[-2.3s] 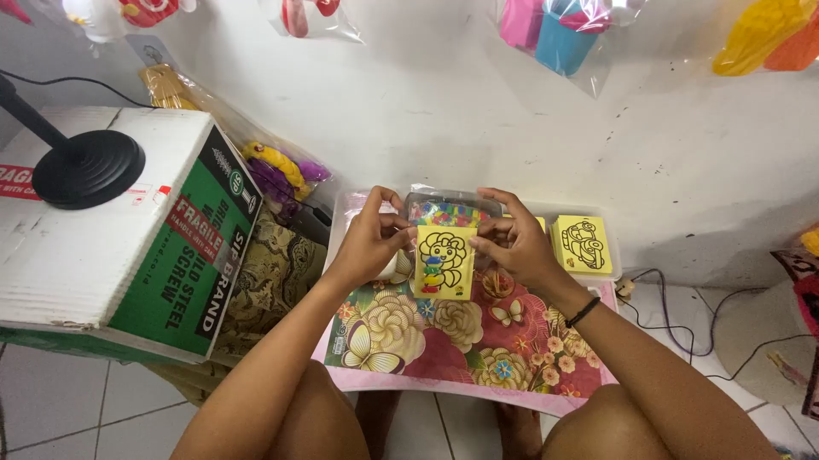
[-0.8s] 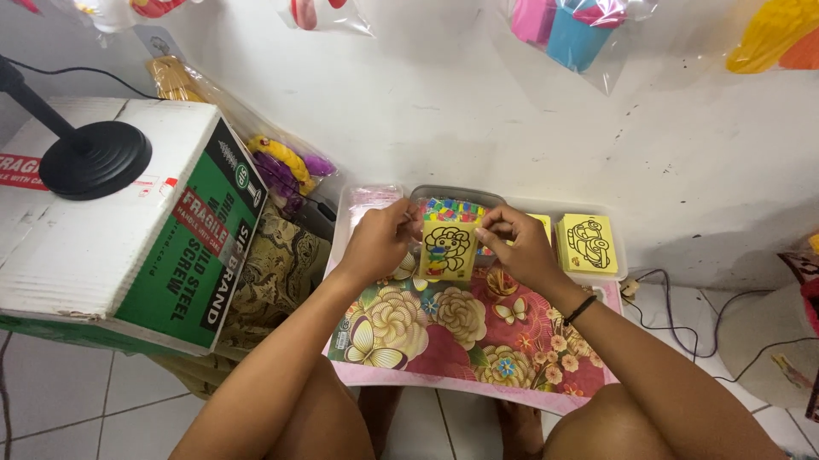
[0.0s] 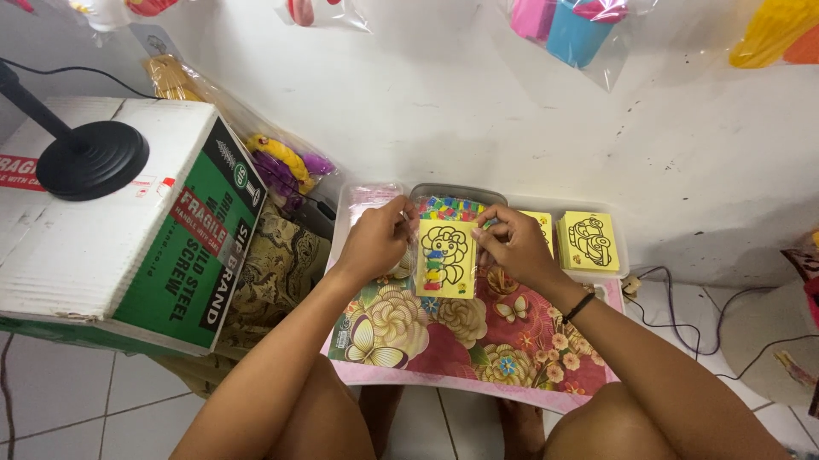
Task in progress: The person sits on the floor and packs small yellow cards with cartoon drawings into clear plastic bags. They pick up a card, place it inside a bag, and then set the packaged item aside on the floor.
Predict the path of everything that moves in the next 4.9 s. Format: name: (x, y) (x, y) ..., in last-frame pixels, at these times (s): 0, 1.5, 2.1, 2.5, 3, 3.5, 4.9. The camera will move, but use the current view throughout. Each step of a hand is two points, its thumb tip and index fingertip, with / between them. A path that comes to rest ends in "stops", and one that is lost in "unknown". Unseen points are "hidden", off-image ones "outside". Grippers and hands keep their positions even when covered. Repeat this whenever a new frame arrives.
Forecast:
yellow flower cartoon card in clear bag: (447, 259) (449, 272) (457, 276) (455, 277) (453, 278) (455, 274) (495, 239)
left hand: (409, 230)/(414, 225) (433, 237)/(434, 240) (442, 232)/(440, 237) (440, 229)/(440, 237) (437, 232)/(436, 236) (439, 233)/(436, 236) (433, 255)/(422, 264)
right hand: (477, 234)/(474, 228) (475, 234)/(470, 221) (470, 232)/(470, 248) (468, 231)/(471, 249) (470, 233)/(470, 250) (471, 233)/(470, 250) (515, 216)/(520, 220)

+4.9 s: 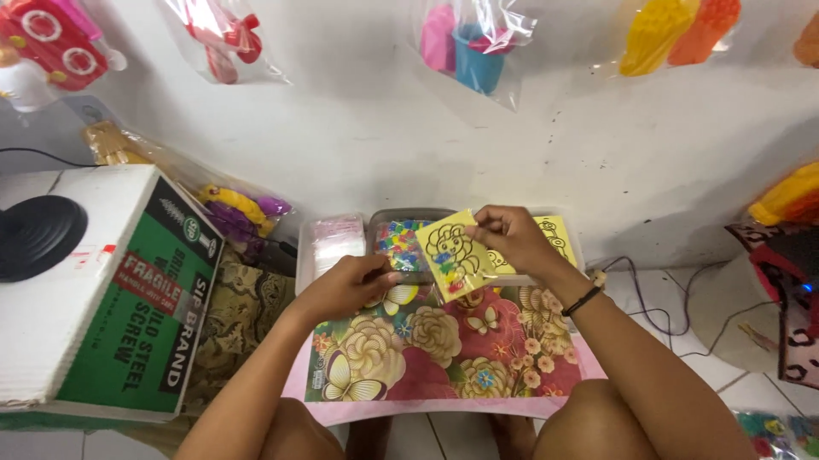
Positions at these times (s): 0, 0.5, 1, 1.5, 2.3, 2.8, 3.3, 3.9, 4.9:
yellow flower cartoon card in clear bag: (456, 254) (567, 243) (641, 293) (644, 347) stops
left hand: (394, 279)/(386, 290) (389, 311)/(392, 312) (384, 300)/(385, 305) (374, 301)/(376, 308) (355, 306)/(366, 308) (366, 301)/(375, 306) (370, 284)/(375, 282) (366, 282)/(347, 281) (320, 252)/(330, 241)
right hand: (468, 230)/(474, 233) (597, 230)/(595, 232) (672, 281)/(680, 291) (664, 360)/(669, 355) (608, 407)/(614, 391) (613, 403)/(616, 385) (650, 280)/(650, 267) (446, 330)/(443, 314) (449, 340)/(452, 325)

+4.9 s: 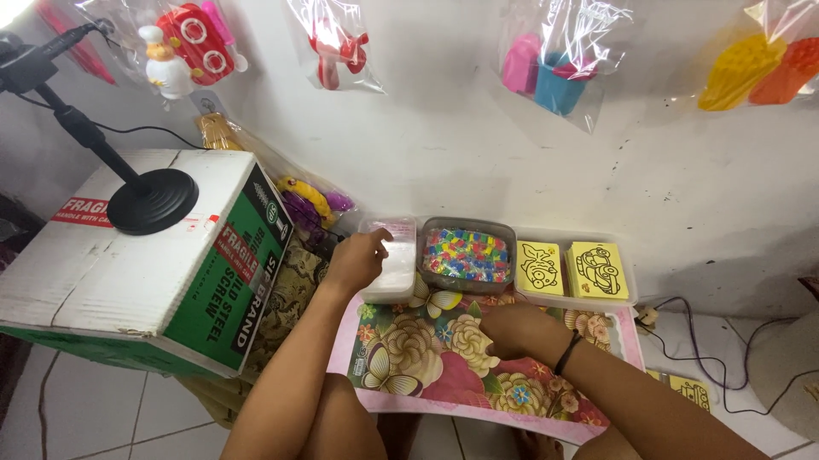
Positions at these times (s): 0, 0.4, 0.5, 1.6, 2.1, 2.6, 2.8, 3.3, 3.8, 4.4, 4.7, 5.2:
clear plastic bag: (394, 253) (405, 243) (430, 246) (464, 257) (469, 271) (485, 305) (470, 296) (465, 270) (463, 296) (461, 296) (466, 298) (482, 290)
left hand: (379, 254)/(389, 245) (392, 242)/(400, 236) (413, 256)/(421, 253) (414, 256)/(415, 244) (409, 266)/(420, 233) (461, 303)/(461, 299) (454, 298)/(448, 303) (449, 287)/(439, 282) (456, 290)/(451, 286) (473, 304)/(472, 288) (476, 311)/(483, 282) (463, 303)/(465, 294)
right hand: (492, 355)/(496, 341) (481, 332)/(483, 309) (470, 304)/(475, 261) (502, 251)/(500, 250) (495, 260)/(493, 265) (475, 287)/(471, 284) (482, 271)/(474, 260) (492, 268)/(481, 258) (476, 279)/(468, 281) (472, 288)/(457, 285) (472, 297)/(458, 294) (487, 257)/(472, 280)

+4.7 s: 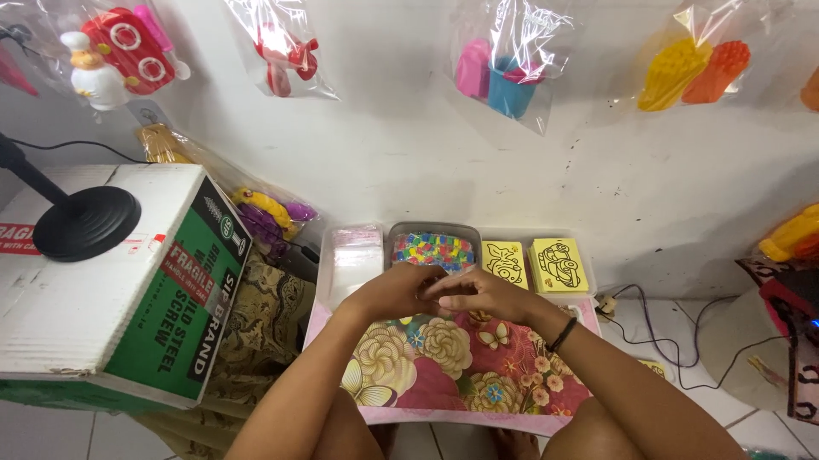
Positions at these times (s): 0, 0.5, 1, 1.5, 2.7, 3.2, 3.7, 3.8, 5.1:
clear plastic bag: (433, 302) (448, 292) (443, 299) (441, 301) (420, 296) (423, 292) (416, 306) (416, 306) (412, 324)
yellow car cartoon card: (558, 264) (558, 264) (558, 264) (551, 255) (467, 242) (456, 242) (457, 259) (455, 261) (455, 285)
left hand: (443, 313)/(449, 284) (430, 307)/(433, 297) (427, 303)/(429, 301) (427, 302)/(427, 298) (412, 294)/(415, 297) (412, 296)/(414, 301) (416, 297)/(422, 300) (416, 297)/(422, 300) (429, 283)/(428, 292)
right hand: (438, 300)/(425, 298) (451, 259)/(438, 283) (515, 265)/(508, 254) (541, 285)/(552, 265) (501, 245)/(514, 220) (488, 250)/(489, 227) (488, 259)/(480, 239) (485, 261)/(477, 241) (465, 294)/(454, 287)

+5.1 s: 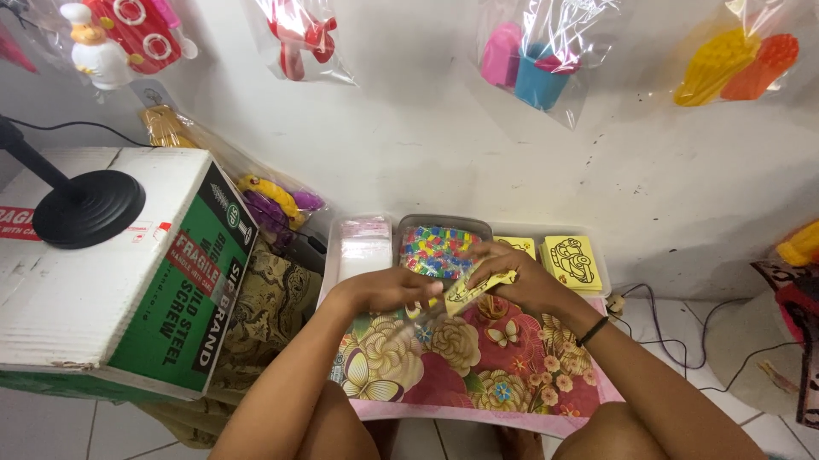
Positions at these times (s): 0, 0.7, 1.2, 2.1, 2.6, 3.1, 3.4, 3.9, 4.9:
clear plastic bag: (422, 322) (430, 272) (448, 266) (443, 267) (445, 281) (462, 286) (464, 279) (463, 276) (462, 289)
yellow car cartoon card: (477, 290) (467, 261) (490, 232) (492, 265) (482, 294) (476, 298) (474, 288) (472, 283) (455, 295)
left hand: (442, 282)/(439, 290) (428, 268)/(426, 266) (426, 269)/(425, 263) (426, 274)/(421, 265) (431, 277)/(432, 275) (440, 283)/(442, 283) (437, 276)/(435, 274) (436, 277)/(434, 275) (450, 275)/(450, 274)
right hand: (478, 293)/(466, 286) (491, 273)/(481, 220) (510, 236)/(506, 223) (499, 247)/(485, 229) (479, 273)/(463, 257) (474, 284)/(468, 257) (494, 263)/(480, 234) (490, 255)/(478, 253) (458, 287)/(468, 300)

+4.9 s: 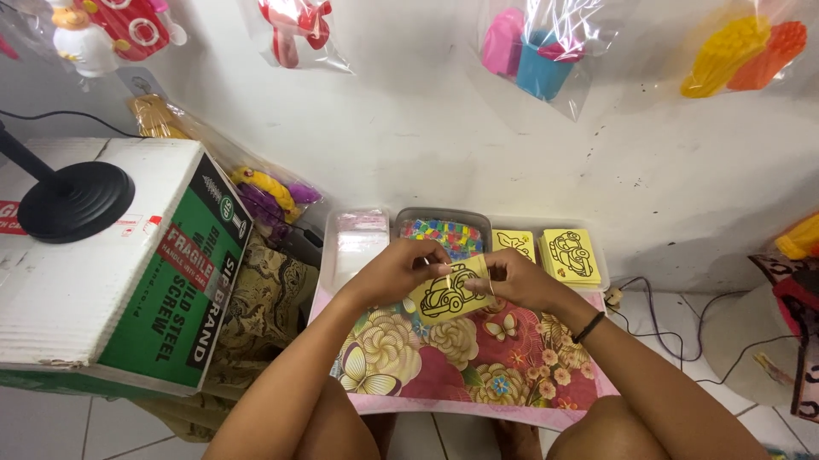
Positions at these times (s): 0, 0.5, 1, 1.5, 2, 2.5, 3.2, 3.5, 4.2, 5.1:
clear plastic bag: (461, 284) (469, 277) (469, 285) (470, 257) (469, 262) (470, 260) (488, 265) (474, 264) (469, 272) (469, 261)
yellow car cartoon card: (453, 290) (458, 286) (456, 294) (462, 259) (462, 260) (455, 260) (438, 261) (430, 252) stops
left hand: (448, 270)/(448, 269) (440, 282)/(441, 275) (436, 282)/(436, 275) (430, 259)/(432, 247) (423, 257)/(428, 250) (437, 261)/(440, 254) (417, 245)/(418, 246) (410, 245)/(415, 235) (410, 246)/(413, 245) (408, 244)/(412, 237)
right hand: (457, 282)/(467, 295) (468, 281)/(463, 271) (472, 289)/(461, 274) (470, 262)/(494, 274) (478, 261)/(490, 267) (476, 262)/(479, 256) (476, 266)/(475, 255) (487, 287)/(490, 286) (501, 309)/(495, 310) (516, 244)/(510, 243)

